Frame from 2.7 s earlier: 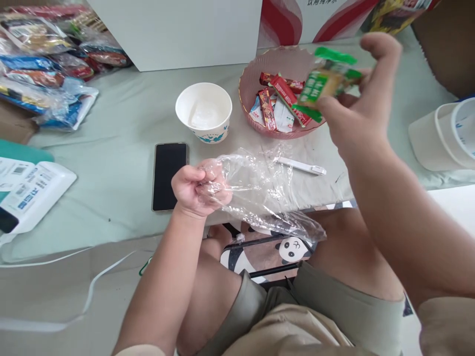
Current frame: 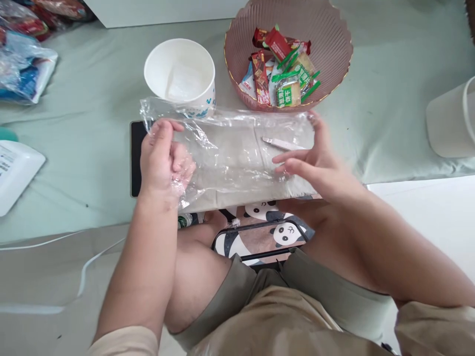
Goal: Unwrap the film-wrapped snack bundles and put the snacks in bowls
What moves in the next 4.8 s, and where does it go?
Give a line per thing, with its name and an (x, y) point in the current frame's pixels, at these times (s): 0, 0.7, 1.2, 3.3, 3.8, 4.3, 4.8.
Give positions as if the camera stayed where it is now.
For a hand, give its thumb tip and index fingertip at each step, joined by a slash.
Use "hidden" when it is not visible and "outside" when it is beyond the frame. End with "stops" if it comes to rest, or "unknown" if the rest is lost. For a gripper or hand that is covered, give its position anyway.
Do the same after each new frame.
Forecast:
clear plastic film: (234, 153) (245, 191) (263, 203) hidden (244, 144) (251, 170) (247, 173)
left hand: (172, 121)/(182, 134) (178, 148)/(181, 157) (192, 168)/(182, 161) (242, 163)/(205, 115) (236, 173)/(237, 176) (249, 164)/(240, 167) (241, 171)/(236, 150)
right hand: (285, 155)/(301, 112) (297, 151)/(291, 140) (335, 143)/(334, 138) unknown

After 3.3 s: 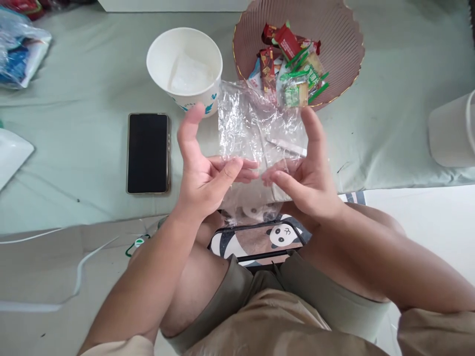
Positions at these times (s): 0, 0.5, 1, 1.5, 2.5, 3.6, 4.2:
clear plastic film: (261, 143) (258, 142) (264, 170) (262, 171) (251, 157) (198, 108) hidden
blue snack packet bundle: (21, 54) (21, 54) (21, 54) (21, 54) (21, 54) (21, 54) (18, 73)
left hand: (249, 163)/(211, 110) (240, 172)/(241, 176) (254, 164)/(245, 167) (245, 170)/(241, 148) (245, 173)/(257, 154) outside/(32, 137) outside/(1, 139)

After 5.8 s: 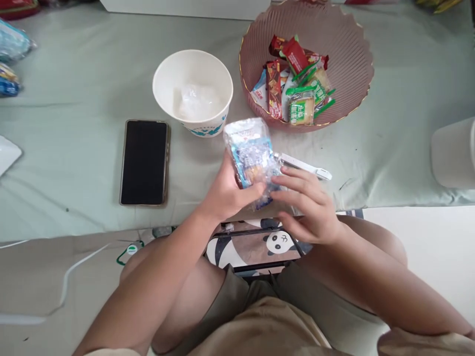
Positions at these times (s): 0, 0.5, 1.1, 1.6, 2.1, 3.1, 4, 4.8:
blue snack packet bundle: (251, 158) (235, 147) (238, 149) (220, 149) (252, 165) (265, 180) (273, 175) (258, 170)
clear plastic film: hidden hidden hidden hidden hidden (261, 242) (296, 148) (300, 156)
white utility knife: (304, 166) (297, 161) (262, 185) (261, 195) (315, 164) (326, 177) stops
left hand: (269, 184)/(249, 144) (240, 174)/(245, 157) (245, 172)/(244, 163) (227, 167)/(222, 161) (242, 179)/(249, 167) (276, 191)/(263, 148) (287, 205)/(273, 158) (250, 158)/(236, 136)
right hand: (280, 205)/(267, 196) (297, 169)/(298, 165) (254, 180)/(261, 202) (256, 204)/(273, 227) (315, 173)/(323, 180) (285, 207)/(292, 199) (277, 181)/(296, 192) (295, 188)/(298, 183)

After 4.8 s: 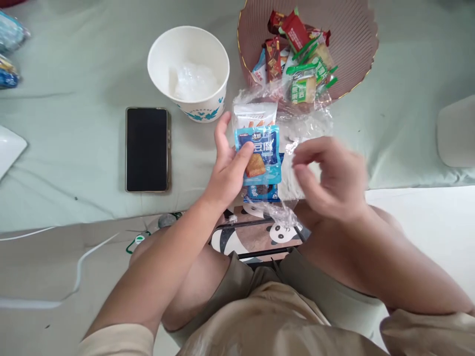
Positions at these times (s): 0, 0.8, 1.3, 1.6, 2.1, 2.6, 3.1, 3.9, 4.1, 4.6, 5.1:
blue snack packet bundle: (258, 153) (279, 147) (326, 128) (400, 65) outside (293, 51) stops
clear plastic film: (301, 133) (234, 137) (209, 144) (220, 127) (202, 142) (242, 193) (261, 177) (264, 161) (264, 166) (258, 174) (253, 179)
left hand: (250, 137)/(236, 117) (202, 125)/(229, 121) (162, 135)/(186, 130) (183, 133)/(204, 133) (170, 140)/(188, 150) (206, 126)/(214, 156) (236, 145)/(241, 150) (186, 135)/(198, 149) (200, 153)/(206, 146) (189, 147)/(196, 173) (174, 170)/(185, 182)
right hand: (296, 164)/(299, 159) (260, 166)/(264, 159) (300, 142)/(302, 136) (377, 69)/(356, 82) outside (268, 158)/(270, 133) (313, 124)/(305, 140) (327, 142)/(354, 109) (337, 137)/(361, 106) (331, 138)/(341, 108) (326, 164)/(318, 153)

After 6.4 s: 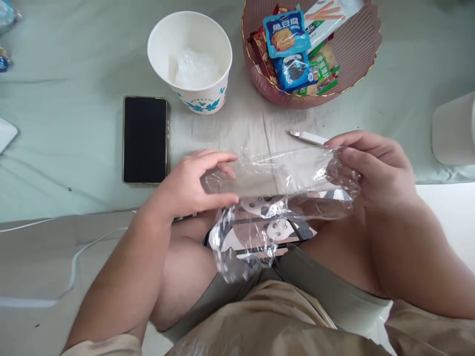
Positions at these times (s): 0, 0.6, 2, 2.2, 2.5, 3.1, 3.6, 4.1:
clear plastic film: (275, 198) (254, 159) (260, 160) (253, 166) (254, 157) (265, 176) (264, 169) (249, 169)
left hand: (238, 197)/(236, 166) (201, 130)/(208, 135) (246, 156)/(189, 80) (231, 169)/(215, 121) (232, 170)/(239, 168) (248, 169)/(244, 161) (241, 166)/(237, 154) (226, 161)/(221, 145)
right hand: (334, 150)/(331, 147) (318, 140)/(321, 149) (312, 142)/(306, 136) (307, 159)/(301, 148) (286, 163)/(283, 159) (286, 159)/(286, 144) (283, 160)/(281, 147) (273, 179)/(273, 161)

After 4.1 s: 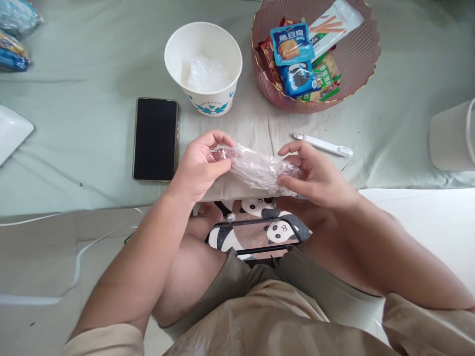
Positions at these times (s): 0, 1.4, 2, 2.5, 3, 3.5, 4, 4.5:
clear plastic film: (256, 168) (231, 69) (208, 42) (201, 71) (211, 88) (221, 103) stops
yellow and blue wrapped snack bundle: (13, 53) (13, 53) (13, 53) (13, 53) (13, 53) (13, 53) outside (319, 161)
black smartphone: (156, 139) (158, 136) (160, 135) (151, 128) (154, 144) stops
left hand: (233, 161)/(229, 146) (177, 132)/(148, 92) (177, 132)/(145, 87) (163, 111)/(118, 70) outside/(12, 74) outside outside (338, 176)/(321, 125)
right hand: (277, 179)/(278, 162) (233, 60)/(244, 54) (225, 43)/(215, 23) (209, 47)/(198, 39) (200, 107)/(206, 100) outside outside unknown

